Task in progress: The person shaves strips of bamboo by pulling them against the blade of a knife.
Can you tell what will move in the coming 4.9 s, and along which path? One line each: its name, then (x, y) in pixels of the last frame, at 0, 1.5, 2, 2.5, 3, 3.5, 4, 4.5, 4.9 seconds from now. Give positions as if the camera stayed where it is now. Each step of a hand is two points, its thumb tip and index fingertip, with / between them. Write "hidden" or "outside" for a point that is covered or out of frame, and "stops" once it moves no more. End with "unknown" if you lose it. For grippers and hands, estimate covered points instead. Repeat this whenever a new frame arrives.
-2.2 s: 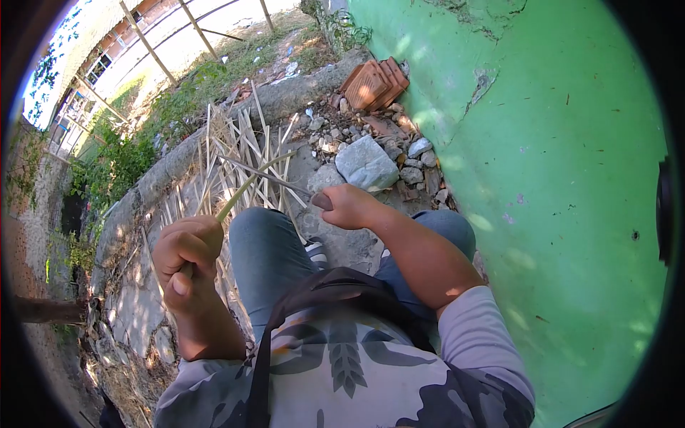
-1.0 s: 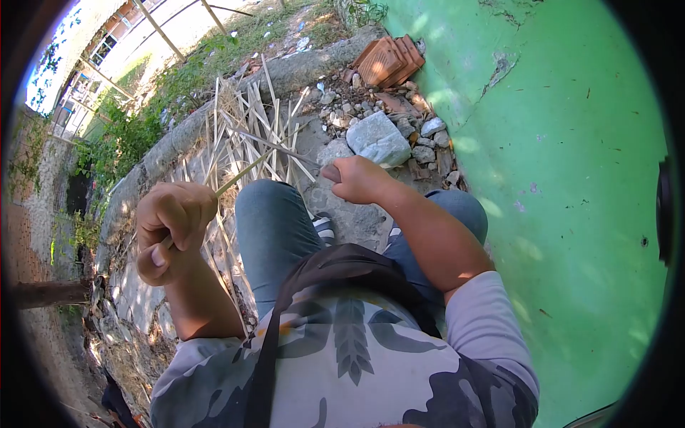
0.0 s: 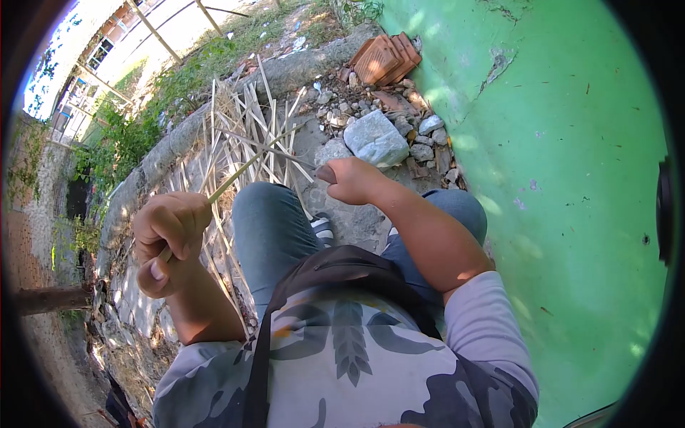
long knife with wooden handle: (286, 155) (286, 156) (276, 159) (279, 158) (276, 159) (277, 159) (277, 159) (263, 163) (263, 168)
left hand: (160, 269)/(179, 250) (169, 269)/(191, 248) (150, 266)/(185, 240) (163, 270)/(198, 241) (155, 268)/(188, 241) (159, 265)/(195, 238) (164, 268)/(199, 239) (157, 267)/(191, 245) (159, 273)/(192, 248)
right hand: (333, 187)/(335, 176) (335, 190)/(338, 180) (332, 193)/(336, 181) (334, 193)/(335, 183) (332, 191)/(333, 181) (333, 193)/(335, 184) (332, 190)/(333, 180) (321, 195)/(322, 184) (325, 201)/(324, 188)

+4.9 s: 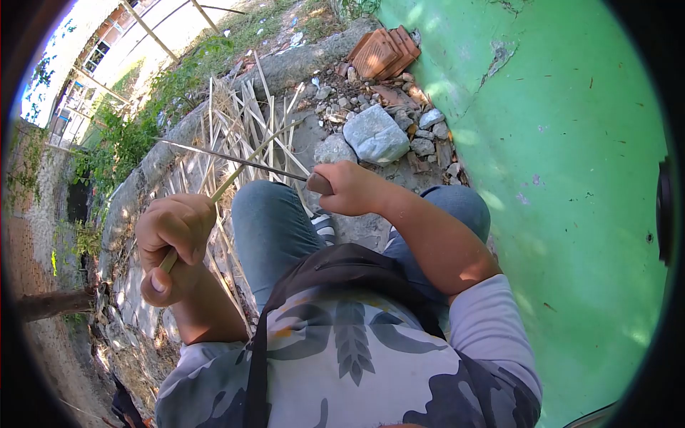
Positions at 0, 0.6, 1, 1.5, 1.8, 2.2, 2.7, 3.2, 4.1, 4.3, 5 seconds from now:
long knife with wooden handle: (260, 167) (270, 159) (260, 167) (262, 163) (270, 152) (265, 160) (275, 158) (283, 148) (259, 163) (286, 149) (281, 154)
thin green bamboo strip: (224, 187) (223, 187) (220, 185) (222, 189) (201, 182) (209, 182) (206, 183) (210, 185) (221, 187) stops
left hand: (154, 284)/(187, 255) (156, 286)/(188, 257) (153, 279)/(184, 252) (151, 279)/(183, 254) (101, 281)/(128, 267) (110, 280)/(137, 260) (114, 284)/(143, 258) (115, 280)/(142, 260) (134, 297)/(159, 269) (133, 297)/(158, 272) unknown
right hand: (324, 200)/(324, 186) (324, 190)/(324, 179) (323, 194)/(324, 184) (325, 196)/(323, 183) (333, 186)/(333, 174) (326, 192)/(325, 180) (329, 192)/(328, 179) (334, 181)/(336, 171) (326, 194)/(325, 183) (337, 181)/(339, 171) (335, 186)/(335, 175)

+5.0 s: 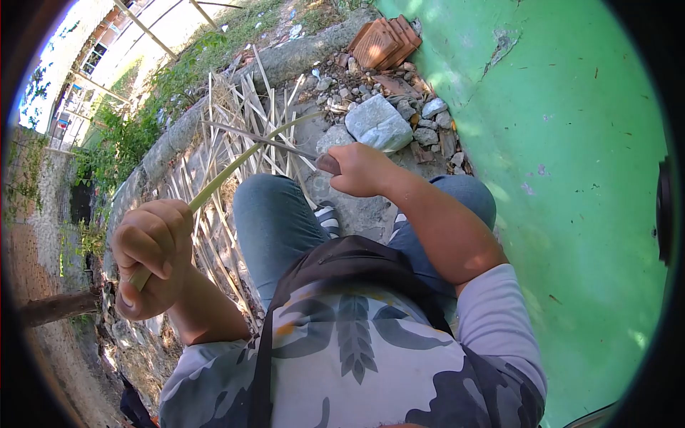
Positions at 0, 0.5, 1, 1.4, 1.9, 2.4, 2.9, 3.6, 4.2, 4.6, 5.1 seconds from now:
long knife with wooden handle: (281, 147) (287, 141) (276, 148) (280, 146) (272, 150) (280, 147) (274, 149) (281, 148) (270, 147) (266, 154) (262, 153)
right hand: (338, 177)/(337, 166) (340, 176)/(342, 165) (332, 181)/(333, 169) (337, 181)/(338, 169) (333, 183)/(333, 170) (335, 181)/(335, 169) (331, 180)/(334, 169) (337, 180)/(338, 169) (328, 178)/(328, 167) (326, 185)/(325, 173) (328, 185)/(324, 172)

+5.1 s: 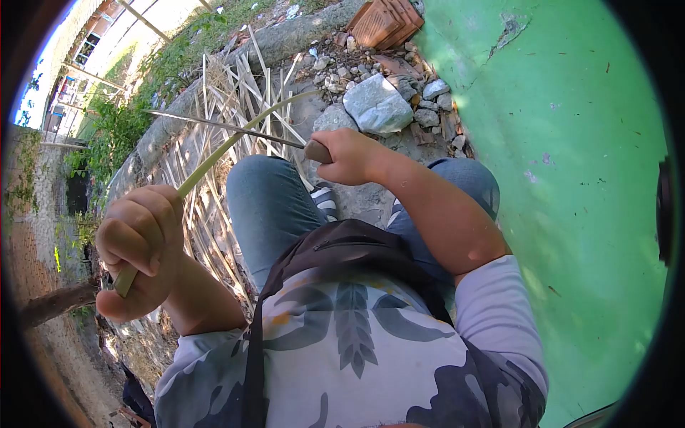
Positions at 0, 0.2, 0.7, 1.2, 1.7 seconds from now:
long knife with wooden handle: (255, 134) (274, 120) (274, 122) (264, 129) (271, 126)
left hand: (107, 326)/(143, 263) (130, 360)/(148, 265) (118, 321)/(151, 262) (109, 310)/(146, 255) (115, 310)/(152, 252)
right hand: (324, 166)/(321, 152) (332, 156)/(332, 143) (330, 157)/(331, 146) (327, 163)/(326, 150) (332, 161)/(333, 148)

